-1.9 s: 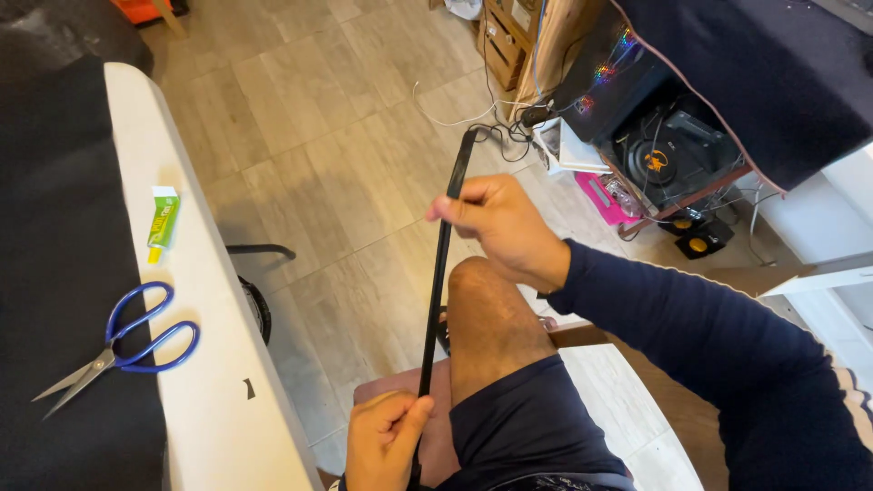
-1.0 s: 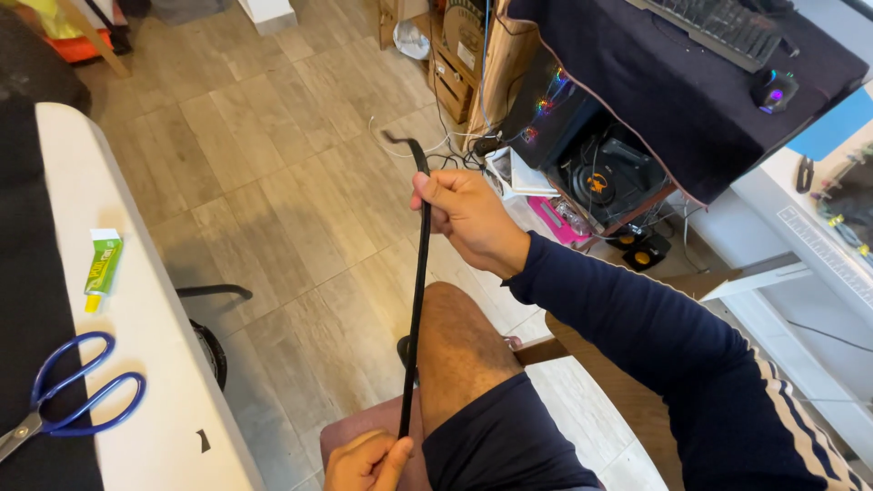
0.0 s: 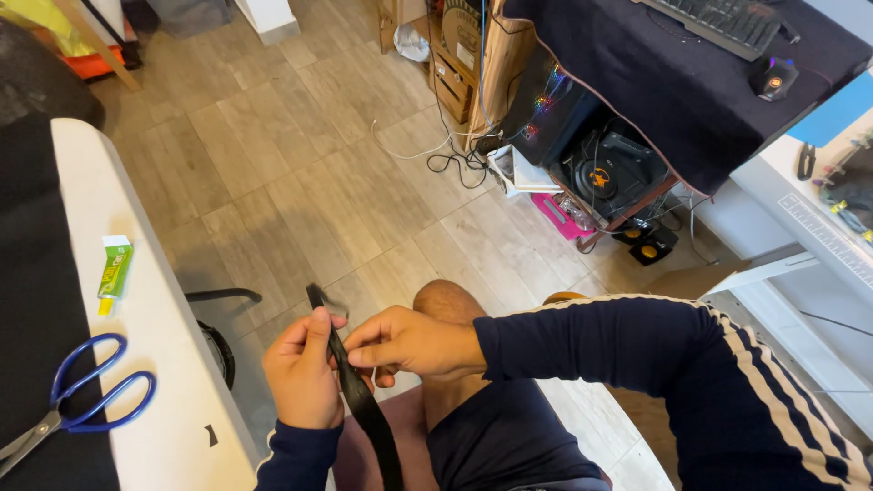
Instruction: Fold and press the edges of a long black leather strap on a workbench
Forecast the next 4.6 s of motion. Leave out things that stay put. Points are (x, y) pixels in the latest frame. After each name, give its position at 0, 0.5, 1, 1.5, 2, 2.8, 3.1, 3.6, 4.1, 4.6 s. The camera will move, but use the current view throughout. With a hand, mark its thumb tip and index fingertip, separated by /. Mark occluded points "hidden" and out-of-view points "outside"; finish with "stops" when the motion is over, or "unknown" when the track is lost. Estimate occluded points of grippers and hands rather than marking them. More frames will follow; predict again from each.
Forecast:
long black leather strap: (357, 393) (354, 394) (366, 377) (370, 386) (369, 394) (358, 396) (360, 406) (360, 419) (356, 400) (362, 403)
left hand: (319, 309)/(342, 324) (332, 359)/(343, 343) (348, 356)/(360, 362) (353, 354)/(354, 346) (350, 354)/(354, 352) (345, 364)/(341, 354) (344, 370)/(327, 351) (343, 376)/(325, 375) (335, 373)/(316, 369) (344, 378)/(320, 371)
right hand: (348, 361)/(343, 374) (345, 346)/(347, 357) (352, 336)/(353, 339) (359, 343)/(345, 337) (360, 351)/(351, 347) (360, 352)/(363, 360) (356, 358)/(362, 366) (358, 374)/(376, 376) (358, 354)/(366, 360) (352, 364)/(356, 368)

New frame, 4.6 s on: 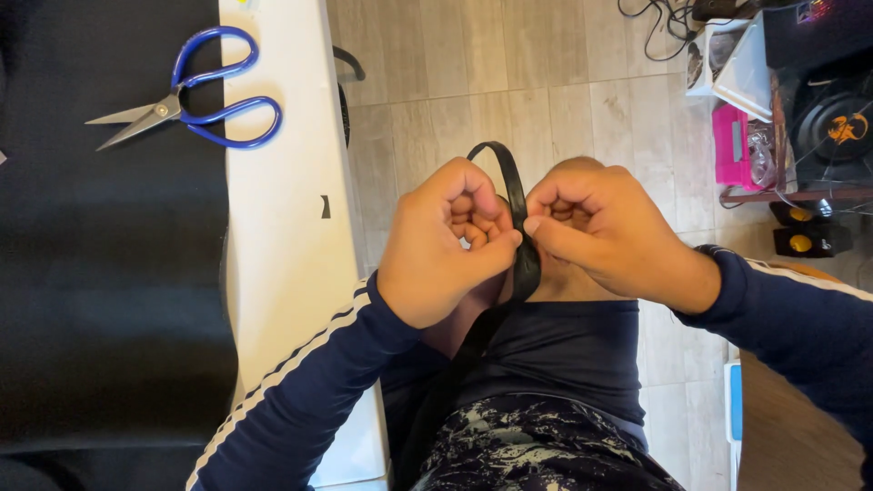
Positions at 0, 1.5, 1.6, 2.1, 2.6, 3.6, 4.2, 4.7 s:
left hand: (517, 235)/(495, 213) (511, 221)/(477, 205) (513, 223)/(481, 207) (518, 226)/(474, 218) (521, 240)/(479, 218) (523, 234)/(522, 265) (514, 233)/(517, 251) (517, 224)/(518, 211)
right hand: (529, 222)/(532, 229) (526, 218)/(525, 216) (527, 217)/(527, 215) (525, 230)/(545, 231) (514, 225)/(548, 226) (533, 184)/(557, 198) (536, 192)/(511, 170) (545, 175)/(525, 173)

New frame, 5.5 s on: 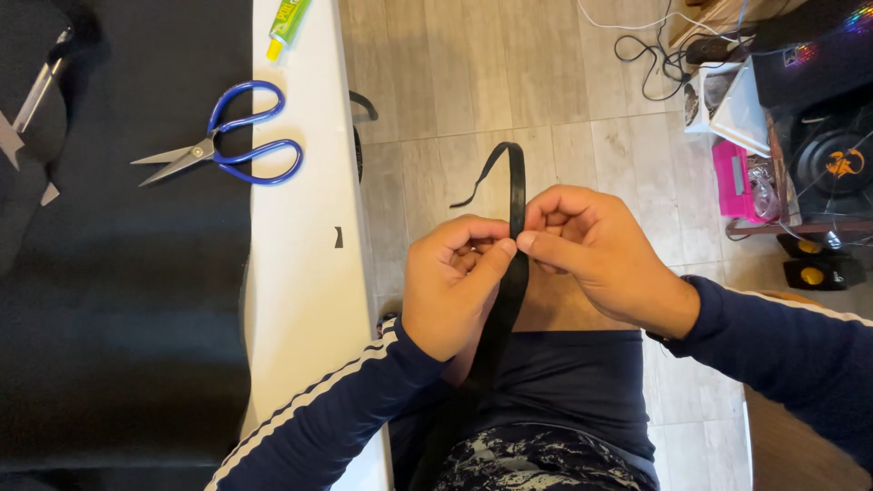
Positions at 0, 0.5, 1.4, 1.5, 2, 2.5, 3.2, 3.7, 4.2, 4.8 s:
long black leather strap: (513, 284) (517, 289) (517, 298) (518, 298) (519, 300) (519, 300) (511, 291) (512, 293) (513, 290) (518, 300)
left hand: (511, 241)/(511, 230) (516, 247)/(497, 228) (515, 256)/(493, 257) (513, 257)/(491, 258) (517, 256)/(491, 254) (521, 258)/(495, 256) (511, 241)/(482, 248) (512, 243)/(480, 262) (515, 247)/(490, 245) (520, 253)/(494, 246)
right hand: (521, 240)/(520, 229) (525, 244)/(524, 233) (525, 250)/(528, 246) (524, 253)/(528, 251) (530, 251)/(533, 248) (526, 245)/(535, 248) (523, 256)/(526, 246) stops

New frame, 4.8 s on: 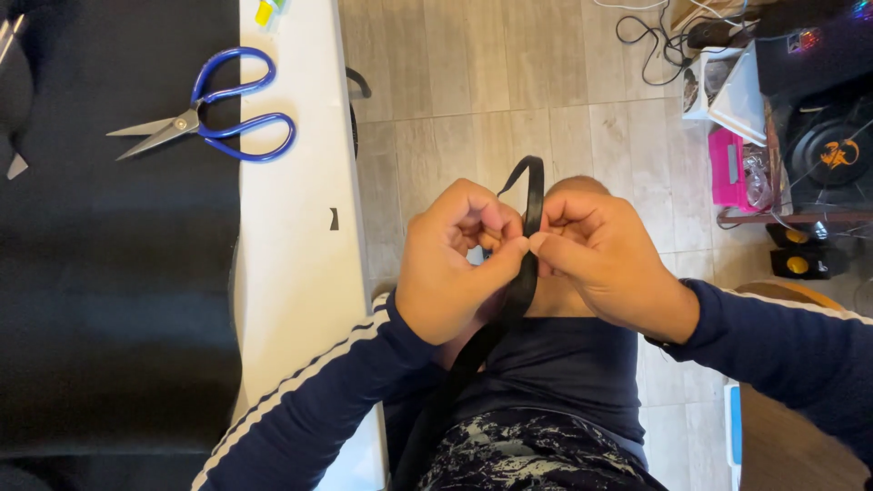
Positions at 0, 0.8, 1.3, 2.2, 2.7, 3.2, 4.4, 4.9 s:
long black leather strap: (522, 286) (517, 283) (517, 296) (525, 302) (505, 302) (519, 281) (510, 283) (511, 283)
left hand: (528, 238)/(502, 231) (524, 236)/(498, 230) (524, 249)/(501, 229) (525, 254)/(503, 236) (517, 251)/(499, 229) (521, 244)/(499, 232) (517, 242)/(481, 235) (524, 238)/(483, 239)
right hand: (530, 240)/(534, 237) (532, 242)/(533, 242) (527, 251)/(536, 251) (530, 253)/(543, 260) (524, 247)/(538, 266) (532, 216)/(554, 254) (527, 244)/(542, 244) (521, 237)/(541, 241)

